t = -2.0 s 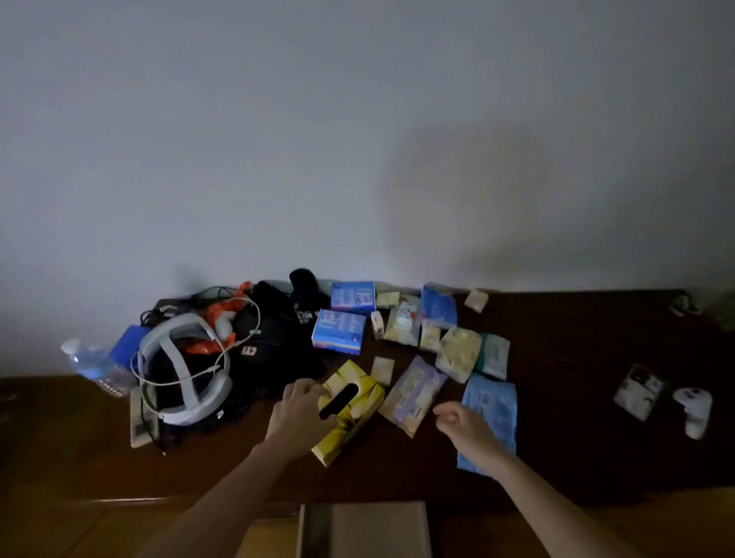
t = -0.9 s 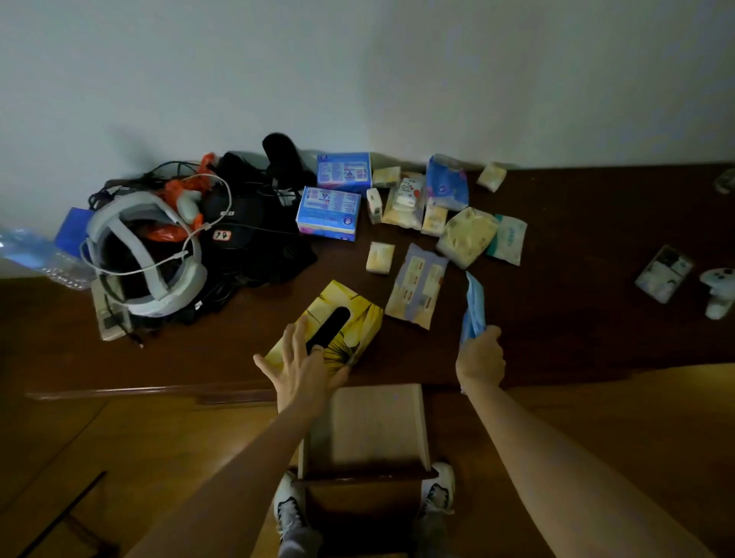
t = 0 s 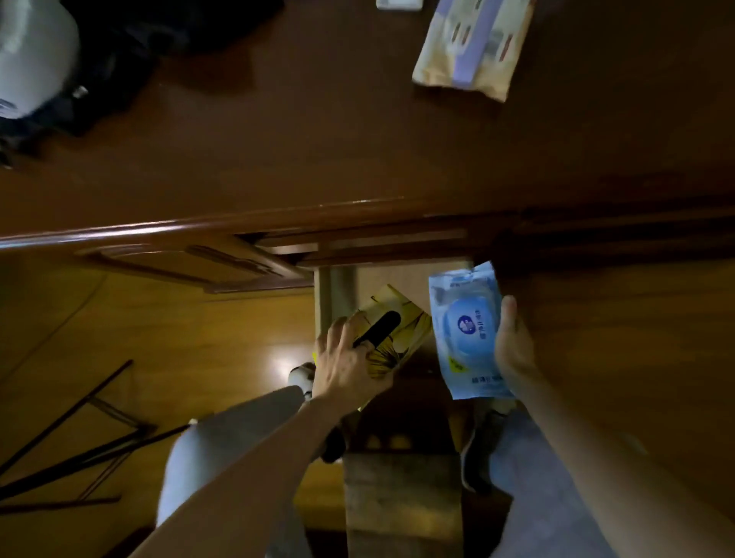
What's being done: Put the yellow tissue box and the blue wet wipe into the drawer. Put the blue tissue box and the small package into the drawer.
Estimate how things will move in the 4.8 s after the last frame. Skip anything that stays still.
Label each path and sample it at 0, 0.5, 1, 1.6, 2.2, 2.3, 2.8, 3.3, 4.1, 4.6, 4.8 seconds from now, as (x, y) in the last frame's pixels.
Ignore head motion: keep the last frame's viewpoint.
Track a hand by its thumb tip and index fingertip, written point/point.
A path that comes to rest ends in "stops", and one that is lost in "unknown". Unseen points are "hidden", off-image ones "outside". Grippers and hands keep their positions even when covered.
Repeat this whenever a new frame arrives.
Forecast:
yellow tissue box: (385, 334) (376, 318) (357, 334) (349, 339) (345, 337) (345, 336) (345, 338) (354, 368) stops
light blue wet wipe pack: (469, 331) (429, 311) (427, 328) (424, 327) (390, 327) (390, 327) (388, 331) (367, 376) stops
blue soft tissue box: outside outside outside outside outside outside outside outside outside outside (366, 24)
beige and purple wipes pack: (473, 44) (473, 44) (473, 44) (473, 44) (473, 44) (473, 44) (473, 44) (473, 44) outside outside (512, 56)
small cream tissue packet: (400, 5) (400, 5) (400, 5) (400, 5) (400, 5) (400, 5) (400, 5) (400, 5) outside (403, 46) (416, 117)
left hand: (394, 373)/(371, 348) (387, 342)/(380, 303) (378, 342)/(353, 319) (363, 347)/(342, 356) (362, 345)/(355, 322) (362, 345)/(355, 322) (360, 346)/(353, 320) (274, 239)/(276, 221) outside (369, 38)/outside (382, 122)/(358, 18)
right hand: (509, 299)/(494, 315) (422, 288)/(434, 285) (424, 307)/(437, 303) (422, 315)/(433, 308) (393, 334)/(409, 307) (390, 334)/(391, 299) (392, 339)/(389, 313) (408, 197)/(395, 171) (363, 6)/outside (377, 70)/(390, 18) (386, 151)/(397, 96)

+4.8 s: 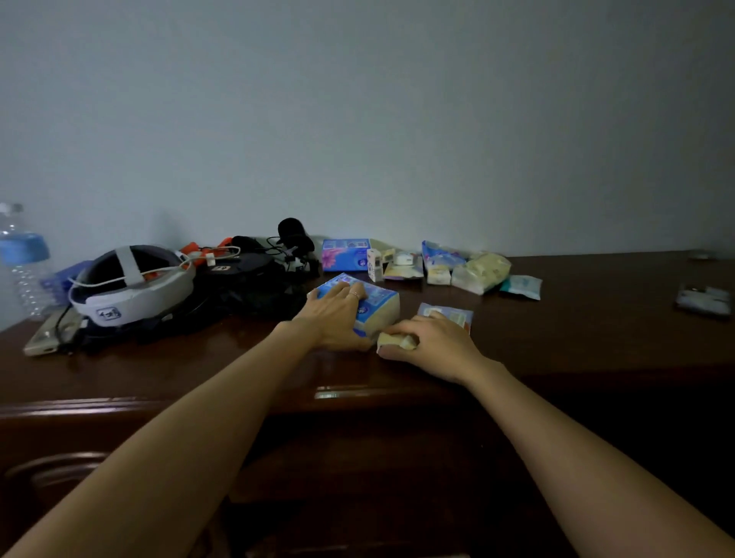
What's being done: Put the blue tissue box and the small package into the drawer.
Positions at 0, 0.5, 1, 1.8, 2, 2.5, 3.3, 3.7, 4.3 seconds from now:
blue soft tissue box: (364, 304) (358, 381) outside outside outside outside outside outside outside
beige and purple wipes pack: (448, 318) (525, 375) outside outside outside outside outside outside hidden
small cream tissue packet: (396, 342) (415, 382) (428, 551) outside outside outside outside outside outside
left hand: (375, 340)/(363, 294) (358, 411)/(361, 337) outside outside outside outside outside outside outside
right hand: (379, 348)/(384, 330) (437, 389)/(424, 359) outside outside outside outside outside outside outside

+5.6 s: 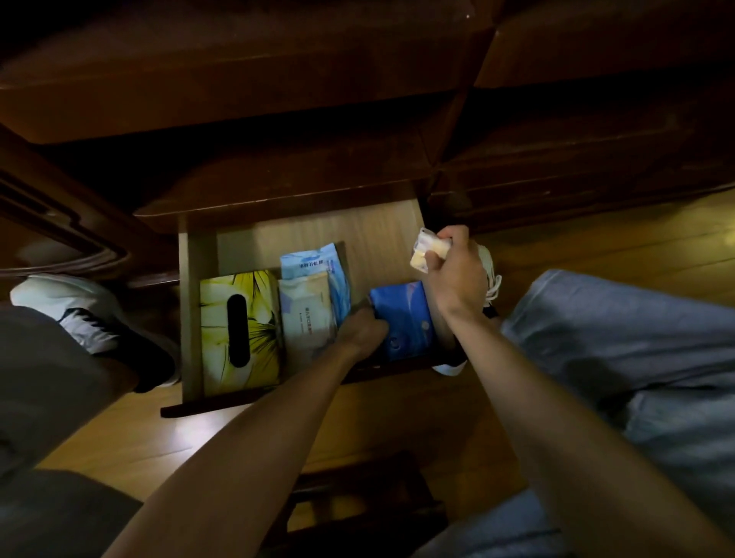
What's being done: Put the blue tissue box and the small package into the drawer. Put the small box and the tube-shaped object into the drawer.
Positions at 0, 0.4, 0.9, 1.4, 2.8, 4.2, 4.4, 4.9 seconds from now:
blue soft tissue box: (402, 319) (364, 341) stops
small cream tissue packet: (430, 250) (367, 288) (358, 278) hidden hidden (382, 242) stops
small packet with red cartoon print: hidden hidden hidden hidden outside (248, 304) (235, 309) (171, 305)
small pale yellow tissue packet: hidden hidden hidden hidden hidden (280, 312) (246, 303) (229, 261)
small white and blue printed packet: hidden hidden hidden hidden hidden (339, 350) (305, 335) hidden
left hand: (383, 327)/(384, 316) (316, 308)/(324, 302) (292, 332)/(296, 320) (269, 300)/(258, 259) outside (272, 301)/(267, 295) (246, 314)/(232, 297) (193, 306)/(154, 285)
right hand: (433, 253)/(444, 236) (369, 283)/(365, 268) (360, 271)/(362, 259) (354, 251)/(349, 227) outside (296, 331)/(293, 325) (265, 312)/(270, 313) (250, 255)/(243, 246)

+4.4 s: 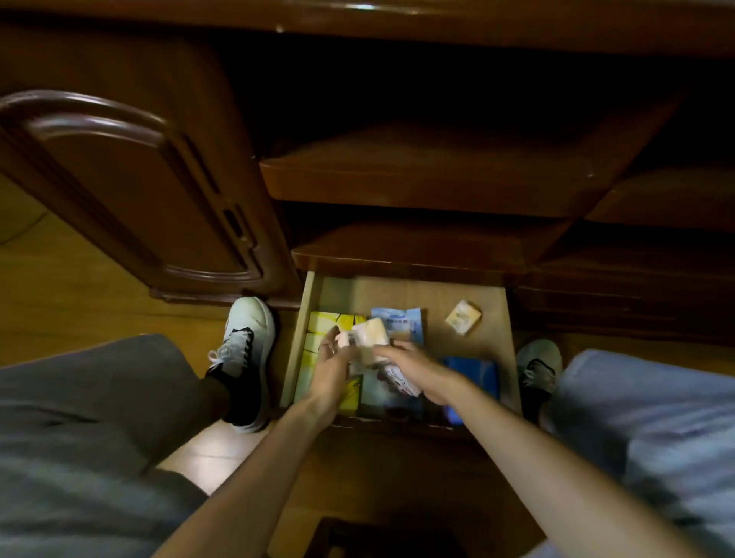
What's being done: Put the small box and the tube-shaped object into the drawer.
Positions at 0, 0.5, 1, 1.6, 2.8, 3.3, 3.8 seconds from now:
small packet with red cartoon print: (345, 342) (296, 323) (300, 324) (302, 329) (310, 322) (333, 312) (337, 295)
small pale yellow tissue packet: (371, 338) (342, 302) (333, 303) (333, 303) (333, 303) hidden hidden
small white and blue printed packet: (401, 379) hidden hidden (363, 304) (360, 305) hidden hidden
left hand: (356, 348)/(342, 331) (314, 330)/(288, 307) (318, 328)/(291, 307) (317, 335)/(291, 311) (324, 331)/(299, 302) (341, 326)/(325, 293) (315, 320)/(299, 295)
right hand: (371, 350)/(369, 352) (352, 301)/(346, 292) (345, 296)/(347, 299) (368, 307)/(364, 286) (383, 316)/(390, 303) (345, 296)/(341, 293) (348, 298)/(351, 290)

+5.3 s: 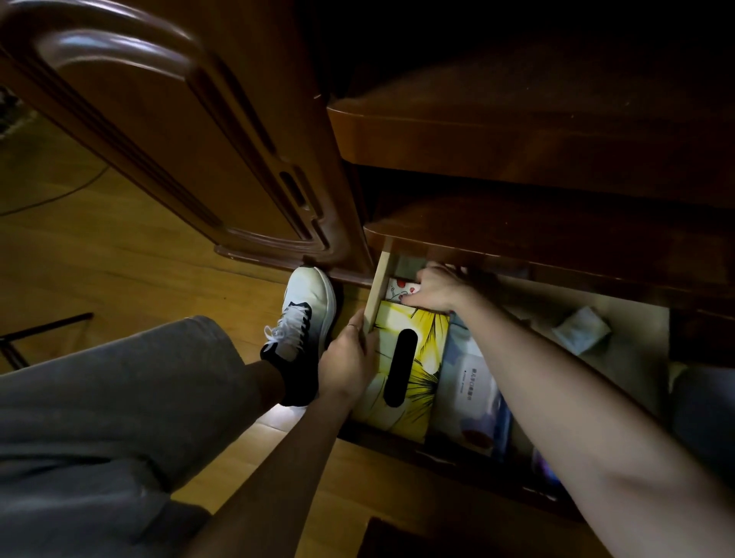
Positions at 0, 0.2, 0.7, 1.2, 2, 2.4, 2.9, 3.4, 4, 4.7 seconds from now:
small cream tissue packet: (581, 330) (581, 330) (581, 330) (581, 330) (581, 330) (559, 335) (489, 292) (431, 292) (431, 294) (448, 326)
left hand: (371, 329)/(359, 303) (371, 327)/(361, 303) (372, 329)/(358, 303) (372, 329)/(361, 303) (372, 328)/(367, 312) (373, 330)/(373, 319) (374, 335)/(380, 317) (376, 331)/(375, 311) (374, 330)/(373, 318) unknown
right hand: (398, 299)/(413, 283) (403, 291)/(414, 274) (416, 275)/(422, 285) (430, 306)/(436, 282) (487, 298)/(479, 276) (563, 342)/(589, 318) (474, 304)/(494, 280) (425, 302)/(432, 270) (435, 288)/(442, 264) unknown

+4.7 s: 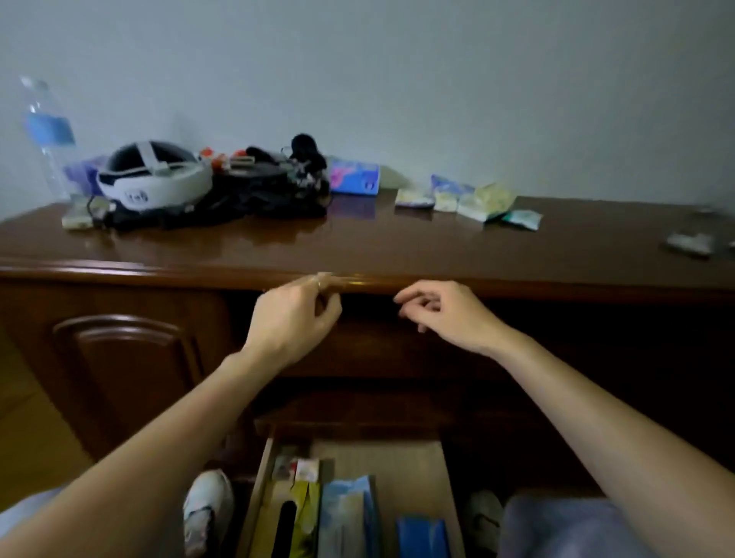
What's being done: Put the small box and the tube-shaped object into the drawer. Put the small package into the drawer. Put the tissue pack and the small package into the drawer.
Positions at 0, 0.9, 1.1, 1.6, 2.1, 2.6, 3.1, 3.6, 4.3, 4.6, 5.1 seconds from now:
small yellow and white tissue packet: (446, 201) hidden hidden (401, 249) (314, 455) (299, 493) (301, 458) (281, 460) (285, 457) (285, 457) hidden
teal and white wipes pack: (523, 219) (520, 204) (503, 209) (439, 264) (392, 465) (335, 526) (332, 523) (332, 523) (332, 523) (332, 523) hidden
left hand: (335, 296)/(341, 284) (458, 213)/(452, 201) (462, 224)/(450, 207) (406, 265)/(394, 238) (322, 467)/(304, 432) (310, 511)/(292, 481) (280, 499)/(269, 464) (270, 518)/(255, 485) (278, 459)/(270, 434) (314, 296)/(319, 293) (400, 219)/(401, 200)
right hand: (406, 310)/(396, 304) (493, 217)/(503, 217) (485, 228)/(491, 228) (439, 294)/(441, 256) (398, 469)/(392, 450) (338, 503)/(334, 498) (307, 465)/(316, 457) (283, 459)/(284, 449) (310, 441)/(313, 425) (382, 311)/(369, 310) (429, 223)/(434, 198)

